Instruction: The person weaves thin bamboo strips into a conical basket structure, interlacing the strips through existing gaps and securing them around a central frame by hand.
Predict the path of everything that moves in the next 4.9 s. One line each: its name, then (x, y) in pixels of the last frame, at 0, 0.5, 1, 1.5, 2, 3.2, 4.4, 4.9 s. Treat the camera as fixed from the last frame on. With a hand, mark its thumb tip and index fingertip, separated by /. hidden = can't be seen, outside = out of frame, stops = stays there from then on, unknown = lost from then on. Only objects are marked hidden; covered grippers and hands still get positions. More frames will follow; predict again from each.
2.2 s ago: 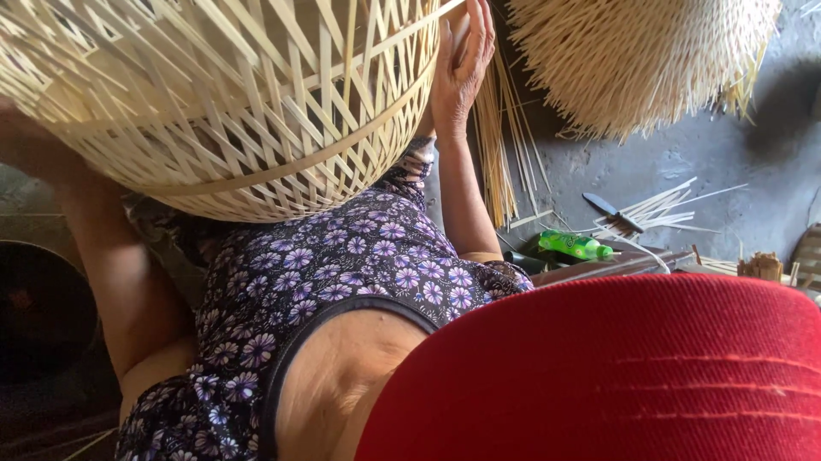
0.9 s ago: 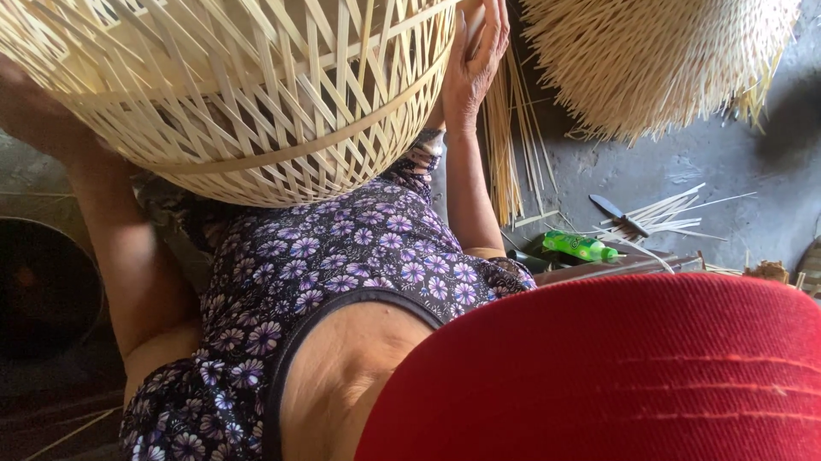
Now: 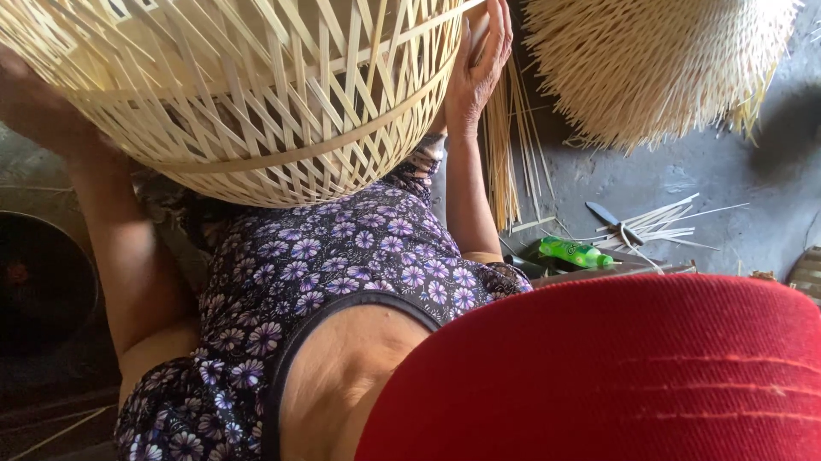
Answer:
open-weave bamboo basket: (257, 92) (245, 76) (250, 75) (252, 80) (244, 79) (244, 77) (292, 104) (292, 97)
left hand: (72, 20)/(56, 16) (61, 11)/(46, 7) (79, 21)/(65, 16) (68, 19)/(54, 16) (58, 14)/(45, 12) (47, 21)/(33, 17) unknown
right hand: (464, 17)/outside (459, 16)/outside (465, 3)/outside (464, 9)/outside (458, 11)/outside (459, 17)/outside (448, 11)/outside (443, 11)/outside

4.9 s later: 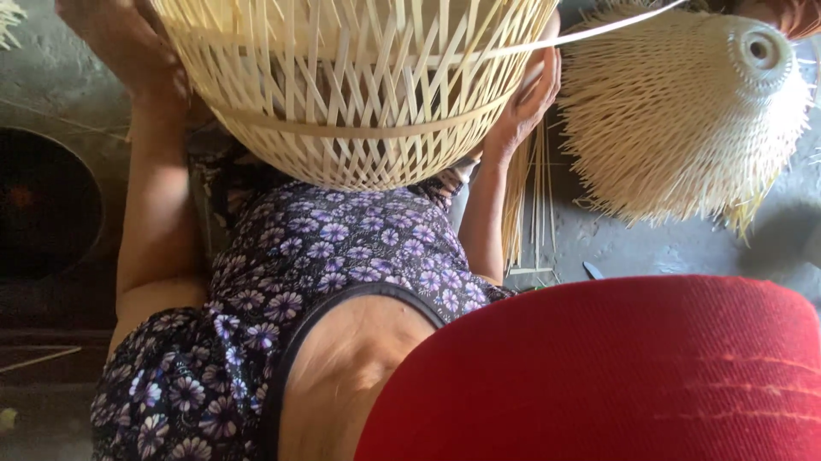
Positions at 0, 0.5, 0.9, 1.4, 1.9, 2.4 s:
open-weave bamboo basket: (355, 83) (353, 74) (318, 45) (318, 58) (329, 47) (348, 81)
right hand: (513, 45)/(567, 25) (517, 46)/(569, 26) (521, 43)/(554, 17) (524, 45)/(560, 22) (533, 32)/(574, 3) (543, 34)/(572, 1)

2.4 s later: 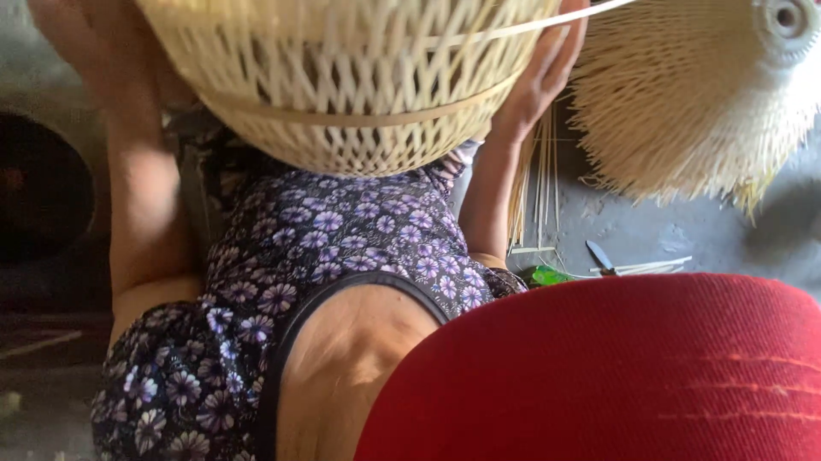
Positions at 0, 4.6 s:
open-weave bamboo basket: (346, 77) (362, 101)
right hand: (552, 32)/outside (415, 51)/(424, 16)

